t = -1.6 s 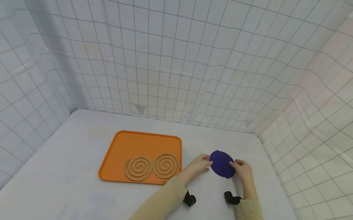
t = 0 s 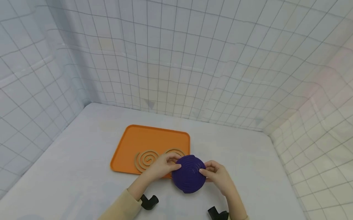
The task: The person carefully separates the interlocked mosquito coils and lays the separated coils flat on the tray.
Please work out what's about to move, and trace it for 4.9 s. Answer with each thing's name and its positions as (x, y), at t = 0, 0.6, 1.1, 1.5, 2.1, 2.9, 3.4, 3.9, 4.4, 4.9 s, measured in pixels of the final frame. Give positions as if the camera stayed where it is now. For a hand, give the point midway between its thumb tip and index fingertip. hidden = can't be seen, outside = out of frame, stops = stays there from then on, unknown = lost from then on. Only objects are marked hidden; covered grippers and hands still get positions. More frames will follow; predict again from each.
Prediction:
purple mosquito coil: (189, 174) (179, 177) (179, 177) (179, 176) (180, 176) (178, 180) stops
purple mosquito coil: (190, 174) (181, 177) (181, 177) (181, 175) (182, 175) (180, 179) stops
left hand: (177, 162) (170, 166) (166, 166) (166, 165) (165, 169) (166, 168) (165, 168) (167, 165) (168, 166) (170, 163)
right hand: (195, 169) (185, 173) (187, 170) (187, 169) (187, 169) (183, 170) (183, 170) (181, 170) (180, 171) (177, 171)

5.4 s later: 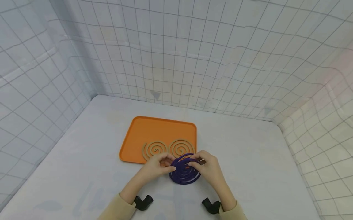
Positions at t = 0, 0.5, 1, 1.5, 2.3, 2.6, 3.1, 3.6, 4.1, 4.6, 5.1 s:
purple mosquito coil: (184, 169) (184, 170) (184, 171) (185, 169) (185, 169) (185, 169) (184, 167) (185, 167) (185, 166) (184, 159) (181, 153)
purple mosquito coil: (186, 169) (187, 169) (187, 169) (188, 169) (188, 169) (187, 168) (187, 166) (189, 165) (189, 164) (190, 158) (195, 147)
left hand: (170, 165) (172, 161) (172, 162) (171, 163) (173, 161) (174, 160) (170, 161) (172, 161) (171, 160) (168, 156) (163, 155)
right hand: (184, 162) (185, 162) (185, 163) (187, 163) (183, 164) (181, 163) (186, 163) (188, 164) (190, 165) (193, 163) (193, 154)

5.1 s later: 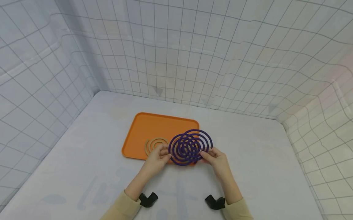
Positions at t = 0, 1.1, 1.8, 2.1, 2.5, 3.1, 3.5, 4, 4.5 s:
purple mosquito coil: (183, 150) (152, 133) (145, 128) stops
purple mosquito coil: (197, 144) (191, 136) (184, 131) (183, 131) (182, 131) (183, 131) (182, 130) (176, 127) (172, 128)
left hand: (165, 152) (135, 134) (128, 124) (127, 123) (126, 123) (124, 128) stops
right hand: (195, 152) (190, 139) (183, 133) (182, 134) (181, 133) (182, 133) (181, 130) (175, 127) (177, 127)

